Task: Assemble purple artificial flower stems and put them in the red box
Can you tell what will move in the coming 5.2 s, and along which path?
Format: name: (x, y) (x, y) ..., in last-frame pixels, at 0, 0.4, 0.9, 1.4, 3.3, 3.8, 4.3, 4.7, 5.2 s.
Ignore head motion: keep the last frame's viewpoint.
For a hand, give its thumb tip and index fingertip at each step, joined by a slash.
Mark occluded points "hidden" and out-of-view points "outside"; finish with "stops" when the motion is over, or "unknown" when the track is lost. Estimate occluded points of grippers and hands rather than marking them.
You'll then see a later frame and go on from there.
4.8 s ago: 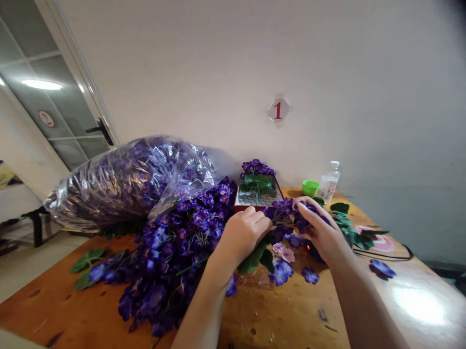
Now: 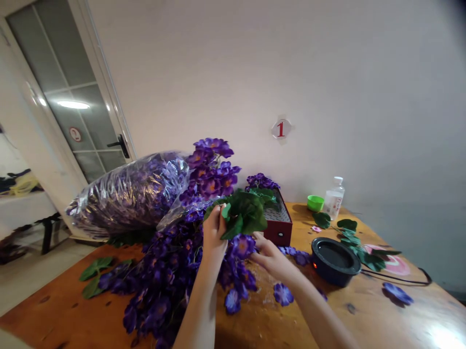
leafy stem with purple flowers: (233, 202) (241, 211) (281, 248) (282, 248) (254, 227) (257, 227) (262, 243) stops
purple flower sprig: (240, 262) (320, 240) (339, 243) (338, 240) (337, 235) (338, 236) (329, 211) (296, 223) (296, 223)
left hand: (227, 209)/(229, 218) (239, 215)/(239, 226) unknown
right hand: (248, 251)/(244, 257) (302, 226)/(295, 234) (291, 233)/(287, 227) (280, 248)/(282, 208) (329, 236)/(330, 241) (327, 233)/(329, 238) (321, 209)/(310, 205) (298, 215)/(290, 213) (297, 214)/(288, 213)

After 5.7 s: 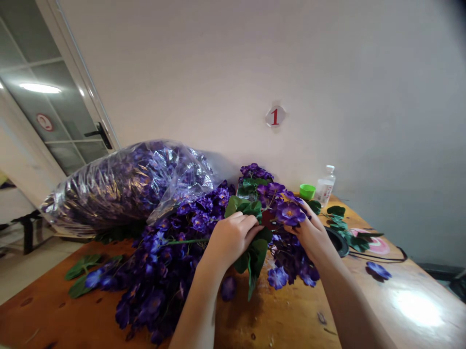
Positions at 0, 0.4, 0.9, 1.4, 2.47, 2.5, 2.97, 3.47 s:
leafy stem with purple flowers: (256, 236) (257, 236) (261, 236) (264, 239) (253, 182) stops
purple flower sprig: (291, 211) (289, 213) (293, 229) (291, 226) hidden hidden hidden hidden
left hand: (261, 227)/(254, 230) (261, 227)/(254, 231) (262, 230)/(256, 235) (261, 225)/(257, 230) (209, 201)/(205, 212) (207, 202)/(200, 212) (201, 220)/(195, 222) (227, 203)/(221, 210)
right hand: (292, 203)/(282, 199) (289, 206)/(282, 200) (275, 227)/(289, 217) (282, 224)/(288, 207) (354, 210)/(346, 211) (350, 211)/(342, 211) (323, 220)/(318, 217) (271, 231)/(269, 203)

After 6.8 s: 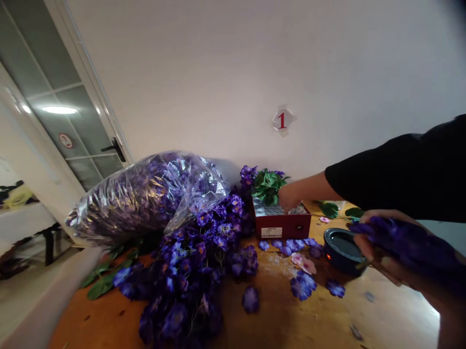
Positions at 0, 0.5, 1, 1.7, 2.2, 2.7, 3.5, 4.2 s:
purple flower sprig: hidden hidden outside (349, 226) (352, 222) (368, 213) (365, 214) (364, 215)
green leafy stem: hidden hidden (326, 298) (327, 301) (327, 309) (334, 289) (326, 288) (322, 287)

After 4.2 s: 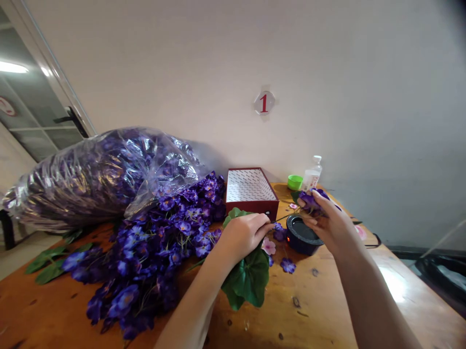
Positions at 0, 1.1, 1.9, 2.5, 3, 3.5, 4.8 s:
purple flower sprig: (312, 202) (310, 203) (299, 210) (270, 233) hidden hidden (280, 205)
green leafy stem: (246, 269) (242, 269) (239, 274) (234, 289) (234, 289) (234, 289) (254, 272)
purple flower sprig: hidden hidden hidden hidden (275, 209) (297, 216) (310, 208)
left hand: (273, 226)/(267, 230) (271, 226)/(266, 230) (262, 231)/(259, 233) (196, 212)/(195, 214) (254, 205)/(252, 217) (279, 232)/(263, 249) (253, 233)/(251, 237)
right hand: (313, 191)/(307, 194) (297, 200)/(298, 198) (278, 215)/(288, 209) (274, 218)/(276, 202) (259, 245)/(254, 228) (290, 216)/(282, 208) (303, 206)/(307, 211)

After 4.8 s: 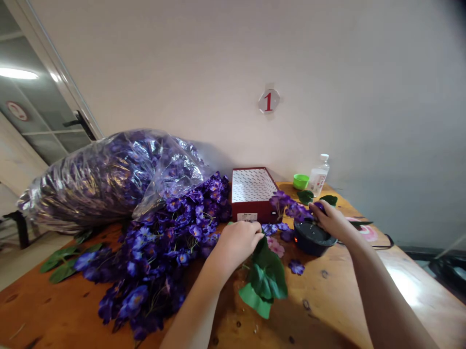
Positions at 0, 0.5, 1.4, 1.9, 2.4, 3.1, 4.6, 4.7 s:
purple flower sprig: (288, 206) (299, 193) hidden hidden hidden hidden hidden hidden
green leafy stem: (264, 274) (250, 259) (256, 279) (255, 278) (257, 278) (263, 283) (249, 280) (249, 280)
purple flower sprig: (319, 208) (351, 199) (325, 216) (325, 216) (321, 216) (316, 216) hidden hidden
purple flower sprig: hidden hidden hidden hidden hidden hidden (253, 242) (260, 234)
left hand: (261, 234)/(259, 239) (262, 219)/(259, 223) (275, 238)/(266, 243) (274, 238)/(265, 245) (272, 235)/(267, 238) (273, 234)/(268, 242) (259, 213)/(254, 211) (259, 210)/(255, 208)
right hand: (311, 206)/(315, 211) (352, 187)/(348, 196) (322, 198)/(313, 206) (323, 197)/(313, 206) unknown

